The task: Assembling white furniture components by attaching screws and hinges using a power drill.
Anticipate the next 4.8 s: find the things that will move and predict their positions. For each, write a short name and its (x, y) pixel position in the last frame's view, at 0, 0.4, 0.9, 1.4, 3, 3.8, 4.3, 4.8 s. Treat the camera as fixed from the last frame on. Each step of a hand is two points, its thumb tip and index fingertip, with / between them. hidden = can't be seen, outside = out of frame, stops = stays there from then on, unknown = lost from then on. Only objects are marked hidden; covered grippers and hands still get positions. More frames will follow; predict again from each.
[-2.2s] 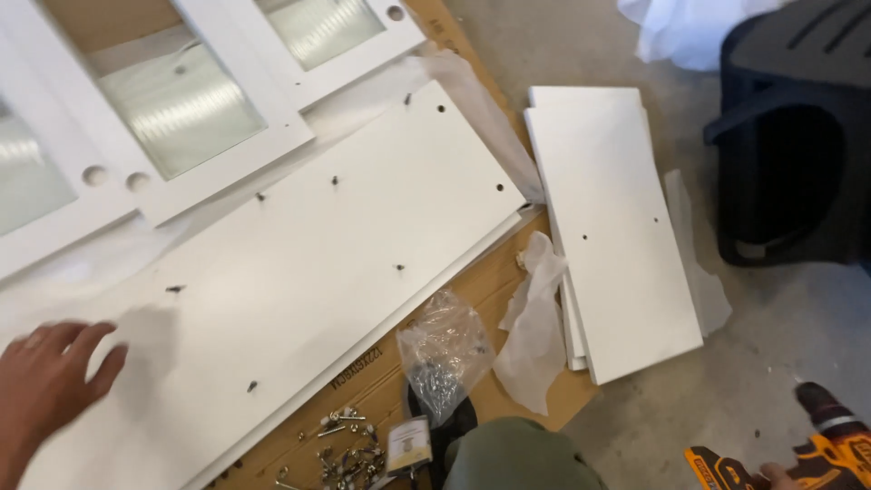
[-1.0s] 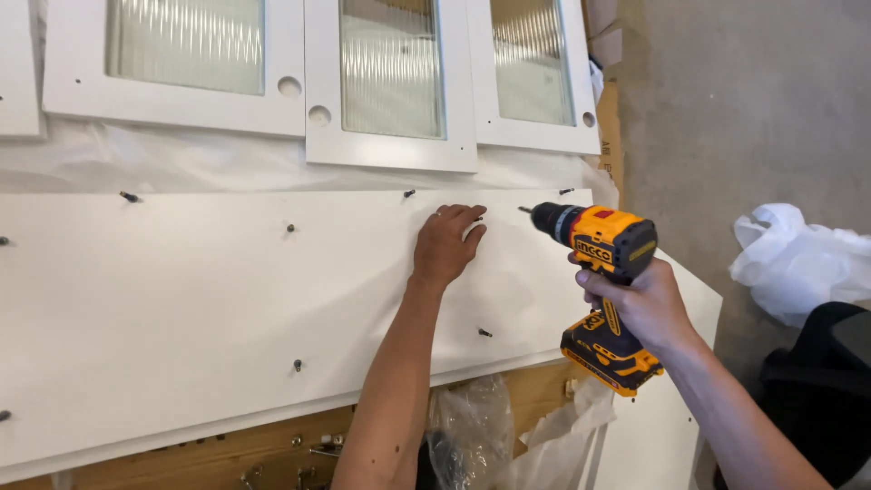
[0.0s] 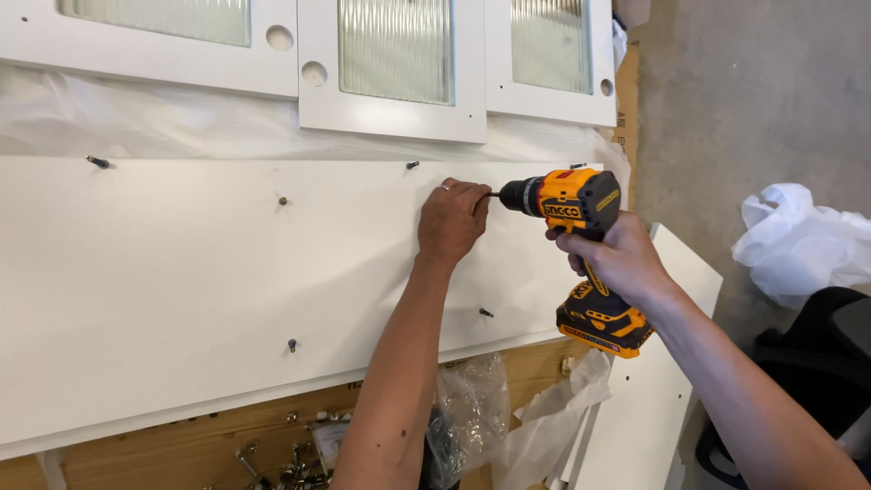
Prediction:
orange and black cordless drill: (585, 242) (583, 230) (582, 221) (540, 183) (526, 138) (455, 163) (345, 224) (326, 218)
left hand: (483, 198)/(487, 192) (473, 209)/(481, 179) (453, 201)/(450, 160) (418, 163)/(416, 151) (467, 353)/(447, 314) (278, 234)/(238, 200) (275, 200)/(272, 186) (273, 198)/(270, 185)
right hand: (557, 239)/(557, 246) (556, 240)/(570, 252) (558, 233)/(571, 238) (509, 189)/(509, 185) (529, 152)/(530, 153) (422, 178)/(438, 180) (302, 229)/(326, 249) (287, 235)/(316, 252)

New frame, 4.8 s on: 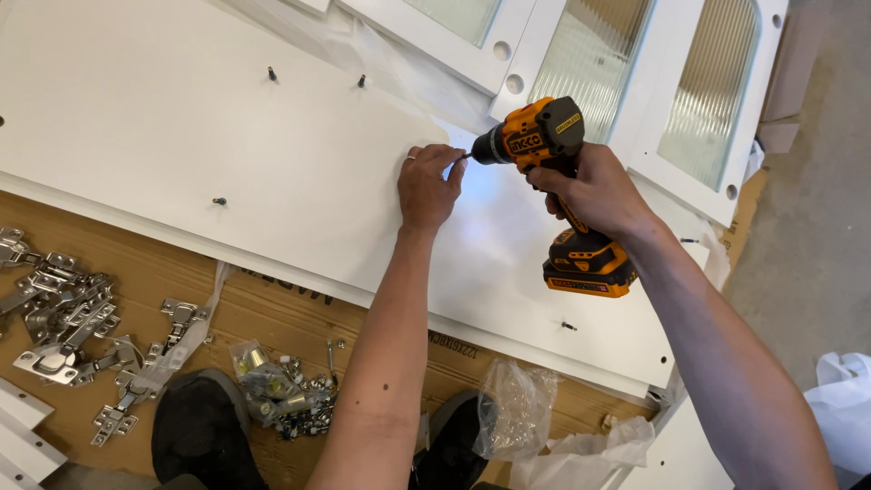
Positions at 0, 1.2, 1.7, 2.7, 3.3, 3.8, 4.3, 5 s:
orange and black cordless drill: (561, 170) (532, 154) (418, 52) (408, 52) (299, 51) (248, 26) (241, 24) (233, 34)
left hand: (461, 161)/(462, 152) (373, 103)/(353, 64) (359, 81)/(358, 73) (338, 101)/(354, 74) (279, 99)/(274, 69) (266, 78)/(270, 68) (264, 76)/(271, 66) (194, 173)/(199, 138)
right hand: (525, 172)/(537, 192) (507, 161)/(512, 168) (384, 53)/(392, 55) (381, 62)/(396, 75) (263, 71)/(293, 92) (215, 41)/(248, 70) (210, 41)/(244, 72) (224, 64)/(244, 85)

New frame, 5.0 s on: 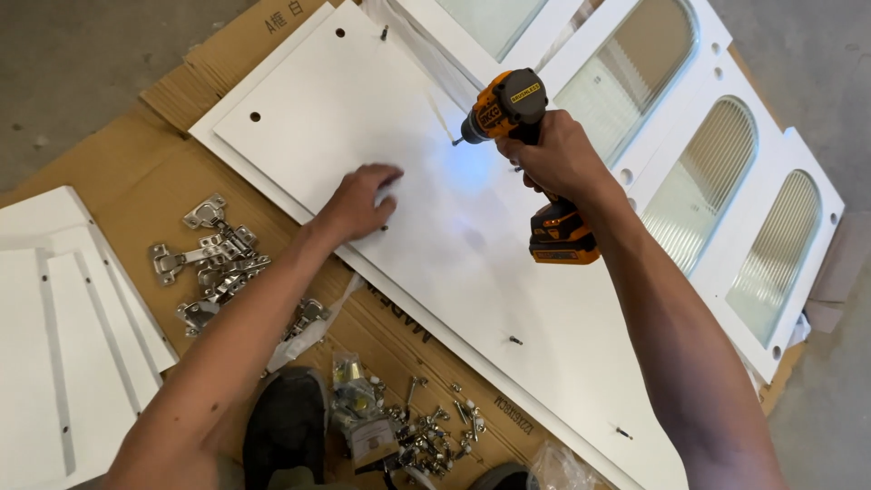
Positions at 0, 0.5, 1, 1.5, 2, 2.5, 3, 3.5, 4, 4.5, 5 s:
orange and black cordless drill: (524, 136) (495, 216) (453, 245) (447, 243) (435, 245) (429, 244) (470, 139) outside outside outside outside
left hand: (389, 201)/(397, 174) (386, 234)/(390, 228) (385, 231)/(388, 227) (384, 232)/(386, 229) (382, 244)/(386, 217) (382, 246)/(386, 218) (364, 125)/(359, 94) (388, 27)/(384, 18) (386, 23)/(383, 20) (381, 44)/(369, 16) (356, 84)/(350, 53)
right hand: (504, 151)/(511, 169) (465, 221)/(477, 241) (427, 251)/(445, 273) (424, 250)/(447, 274) (415, 252)/(444, 267) (414, 253)/(440, 263) (436, 137)/(453, 157) outside/(420, 8) outside outside/(398, 1) outside/(404, 6)

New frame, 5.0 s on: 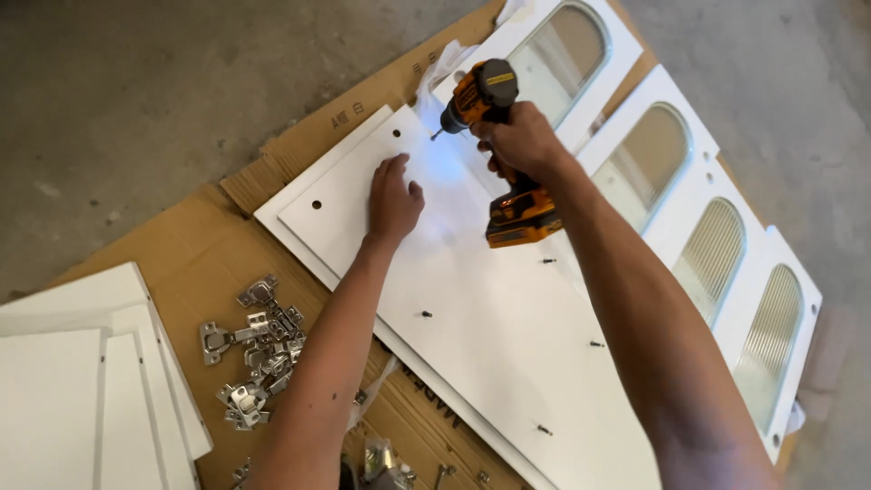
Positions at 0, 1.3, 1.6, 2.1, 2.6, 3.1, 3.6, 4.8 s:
orange and black cordless drill: (499, 133) outside outside outside outside outside outside outside
left hand: (411, 186)/(407, 159) (550, 432)/(550, 429) (545, 434)/(548, 427) (532, 431)/(552, 417) (540, 423)/(540, 423) (543, 424)/(545, 427) stops
right hand: (476, 131)/(479, 145) outside outside outside outside outside outside outside

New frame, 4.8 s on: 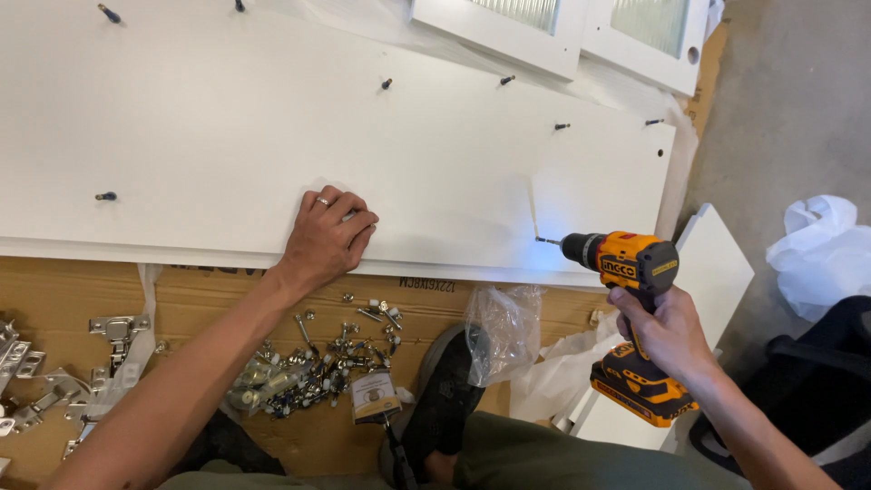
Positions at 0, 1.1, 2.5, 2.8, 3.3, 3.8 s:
orange and black cordless drill: (634, 306) (767, 173) (743, 161) (741, 157) (751, 156) (707, 250)
left hand: (369, 224)/(369, 224) (376, 227)/(378, 226) (375, 224)/(376, 225) (375, 225)/(377, 226) (375, 224)/(375, 224) (333, 253)/(339, 217)
right hand: (613, 292)/(618, 324) (779, 138)/(758, 149) (750, 128)/(733, 136) (745, 128)/(733, 134) (743, 122)/(737, 132) (725, 229)/(727, 222)

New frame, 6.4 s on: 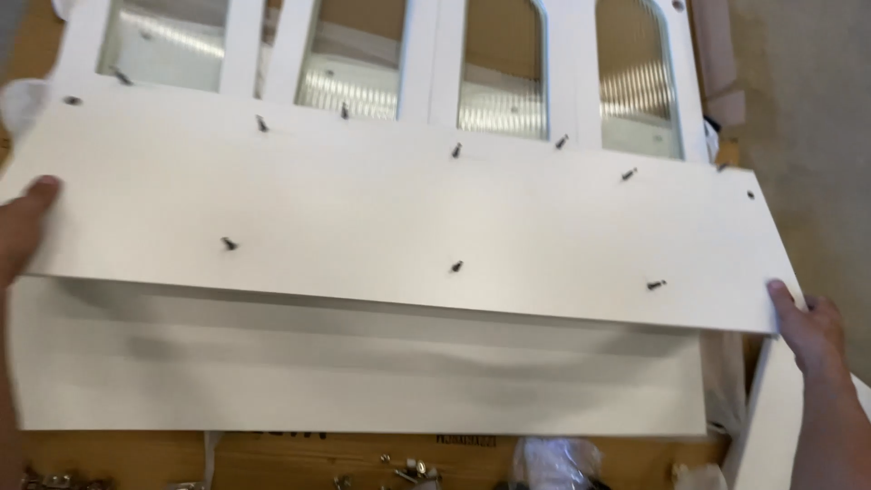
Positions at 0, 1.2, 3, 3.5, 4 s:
long white panel with protruding screws: (395, 211) (407, 183) (410, 123) stops
long plain white panel with holes on one side: (361, 370) (361, 370) (376, 325) (365, 234) (365, 208)
left hand: (50, 174)/(45, 179) (276, 258)/(281, 223) (135, 403)/(140, 422) outside (274, 174)/(212, 143)
right hand: (772, 280)/(794, 305) (584, 290)/(605, 265) unknown

